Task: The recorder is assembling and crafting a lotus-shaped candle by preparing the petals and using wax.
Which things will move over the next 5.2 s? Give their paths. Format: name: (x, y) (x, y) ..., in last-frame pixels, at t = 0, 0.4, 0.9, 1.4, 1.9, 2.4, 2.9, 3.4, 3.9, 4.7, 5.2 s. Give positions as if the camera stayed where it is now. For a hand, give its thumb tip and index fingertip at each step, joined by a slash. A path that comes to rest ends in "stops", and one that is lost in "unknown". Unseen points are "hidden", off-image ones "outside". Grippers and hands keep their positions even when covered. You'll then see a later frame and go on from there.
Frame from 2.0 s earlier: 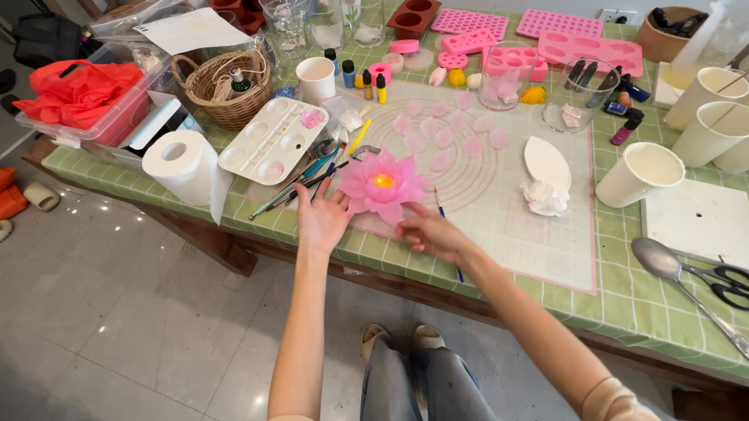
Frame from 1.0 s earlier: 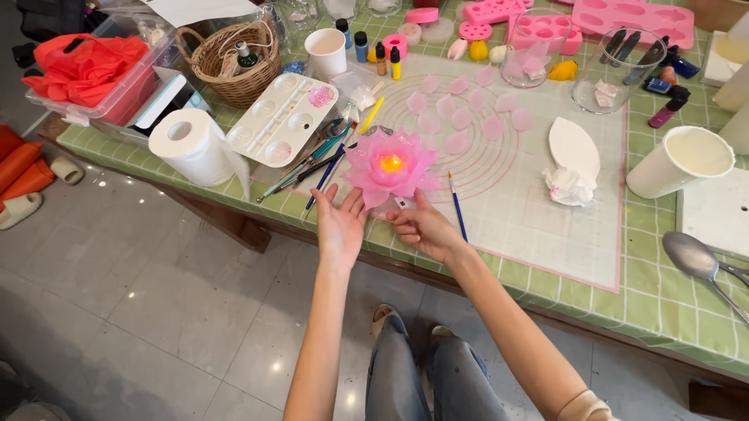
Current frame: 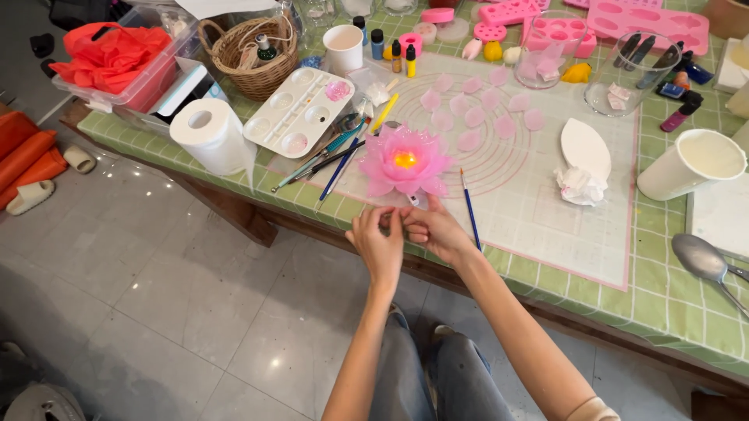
pink lotus candle: (404, 163) (400, 164) (402, 163) (400, 165) (399, 168) (397, 165) (396, 166) (393, 174) (400, 175) stops
left hand: (398, 213)/(393, 211) (413, 203)/(393, 207) (383, 202)/(371, 199) (365, 195)/(362, 183) (345, 188)/(345, 167) (328, 197)/(330, 188) (336, 195)/(343, 183) (333, 195)/(347, 179) (327, 190)/(353, 171) (320, 191)/(356, 171) (318, 191)/(356, 172)
right hand: (411, 216)/(413, 193) (424, 225)/(420, 185) (430, 215)/(433, 198) (429, 216)/(433, 208) (428, 231)/(417, 192) (488, 180)/(482, 176) (475, 132)/(447, 150) (471, 141)/(433, 161) (479, 161)/(440, 169) (485, 165)/(442, 172) (484, 166)/(442, 171)

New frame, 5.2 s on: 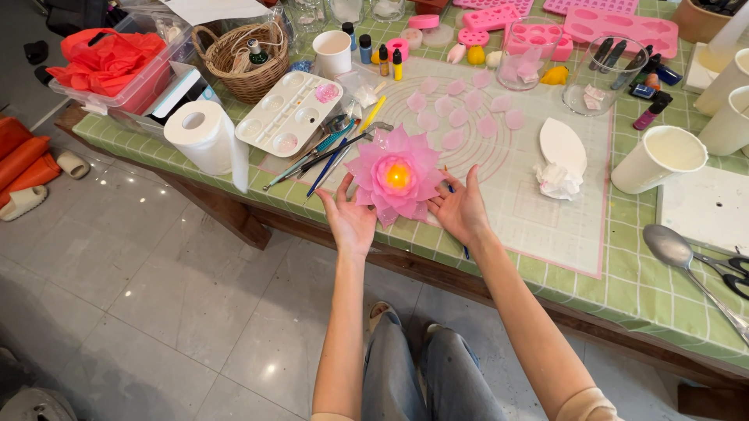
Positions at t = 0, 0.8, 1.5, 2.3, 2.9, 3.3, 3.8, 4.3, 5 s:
crumpled white tissue: (557, 180) (557, 180) (557, 180) (557, 180) (557, 180) (557, 180) (538, 165) (449, 98) (431, 119)
right hand: (477, 165)/(436, 170) (478, 164)/(440, 167) (476, 161)/(438, 166) (470, 155)/(440, 167) (436, 144)/(435, 137) (473, 145)/(475, 130) (538, 172)/(540, 163) (459, 102)/(455, 109) (433, 131)/(433, 128)

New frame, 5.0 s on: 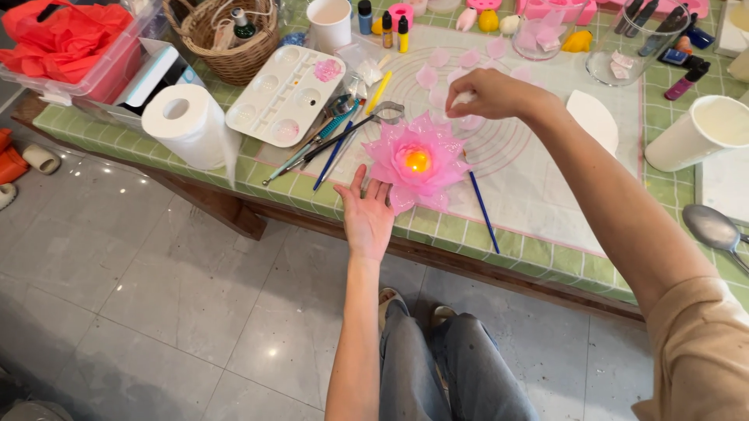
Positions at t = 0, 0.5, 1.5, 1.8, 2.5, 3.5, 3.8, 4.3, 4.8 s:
crumpled white tissue: (461, 103) (456, 113) (447, 111) (445, 113) (450, 111) (452, 110) (450, 115) (451, 117) (449, 102)
right hand: (452, 114)/(452, 110) (454, 125)/(449, 123) (457, 117)/(443, 120) (448, 122)/(440, 123) (449, 120)/(446, 121) (446, 124)/(443, 119) (452, 124)/(448, 120) (454, 126)/(452, 121) (436, 122)/(439, 111)

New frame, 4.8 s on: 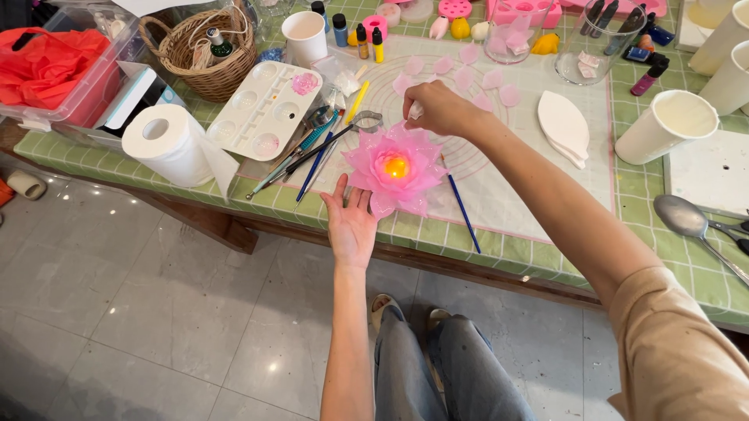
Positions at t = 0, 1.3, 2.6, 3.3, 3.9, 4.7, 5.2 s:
crumpled white tissue: (415, 111) (560, 189) (573, 208) (572, 229) (598, 229) (709, 203) outside
left hand: (320, 194)/(346, 172) (322, 191)/(330, 176) (583, 207)/(563, 207) (585, 219)/(576, 209) (607, 223)/(603, 216) (688, 187)/(664, 202) outside
right hand: (409, 129)/(412, 118) (554, 198)/(560, 173) (581, 227)/(579, 201) (570, 243)/(551, 241) (592, 235)/(560, 240) (734, 199)/(719, 176) outside

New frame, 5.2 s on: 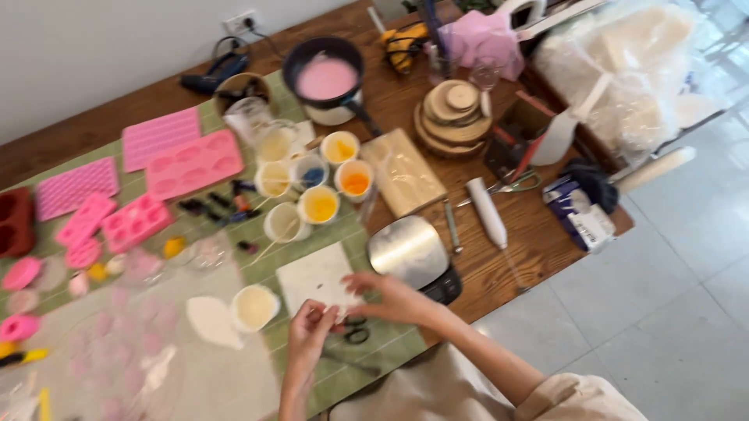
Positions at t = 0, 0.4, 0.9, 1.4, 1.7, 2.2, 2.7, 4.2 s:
crumpled white tissue: (338, 313) (351, 291) (355, 303) (386, 272) (387, 273) (387, 270) (392, 273) (390, 231)
red and black cardboard box: (521, 138) (521, 138) (566, 88) (549, 76) (536, 38) (436, 50) (434, 53) (536, 100)
left hand: (332, 309)/(329, 313) (341, 287)/(341, 292) (342, 301)/(341, 304) (376, 267)/(375, 274) (377, 267)/(376, 275) (377, 265)/(375, 274) (381, 269)/(379, 277) (385, 227)/(382, 232)
right hand: (354, 313)/(346, 281) (537, 138)/(587, 112) (556, 101)/(583, 95) (543, 94)/(572, 81) (527, 56)/(559, 33) (438, 66)/(451, 31) (438, 74)/(451, 45) (514, 122)/(549, 109)

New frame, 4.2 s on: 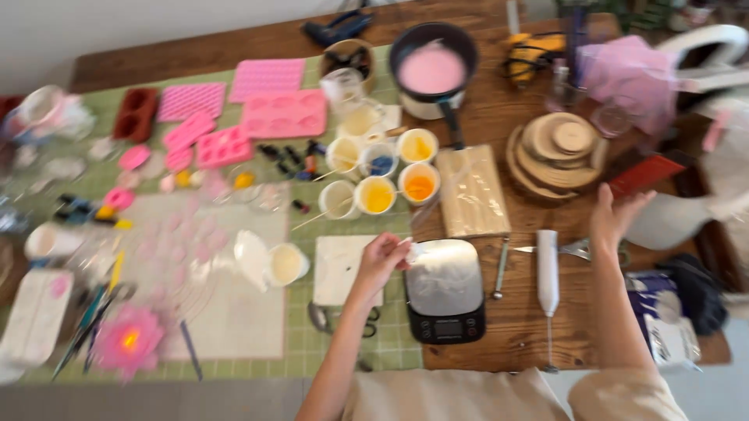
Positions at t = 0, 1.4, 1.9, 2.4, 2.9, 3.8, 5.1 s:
crumpled white tissue: (412, 250) (401, 262) hidden hidden hidden hidden hidden
red and black cardboard box: (641, 173) hidden (551, 179) (551, 179) (551, 179) (551, 179) hidden
clear plastic measuring jug: (350, 103) (350, 103) (350, 103) (330, 99) (293, 68) (279, 245) (249, 269)
left hand: (407, 245)/(404, 248) (235, 283)/(245, 283) (225, 294)/(239, 294) (230, 319)/(239, 321) (234, 307)/(242, 309) (250, 243)/(268, 232) (202, 280)/(221, 273)
right hand: (604, 186)/(655, 187) (395, 253)/(397, 243) (378, 109)/(380, 107) (352, 103)/(364, 105) (323, 83)/(331, 86) (319, 263)/(322, 264) (283, 285)/(292, 289)

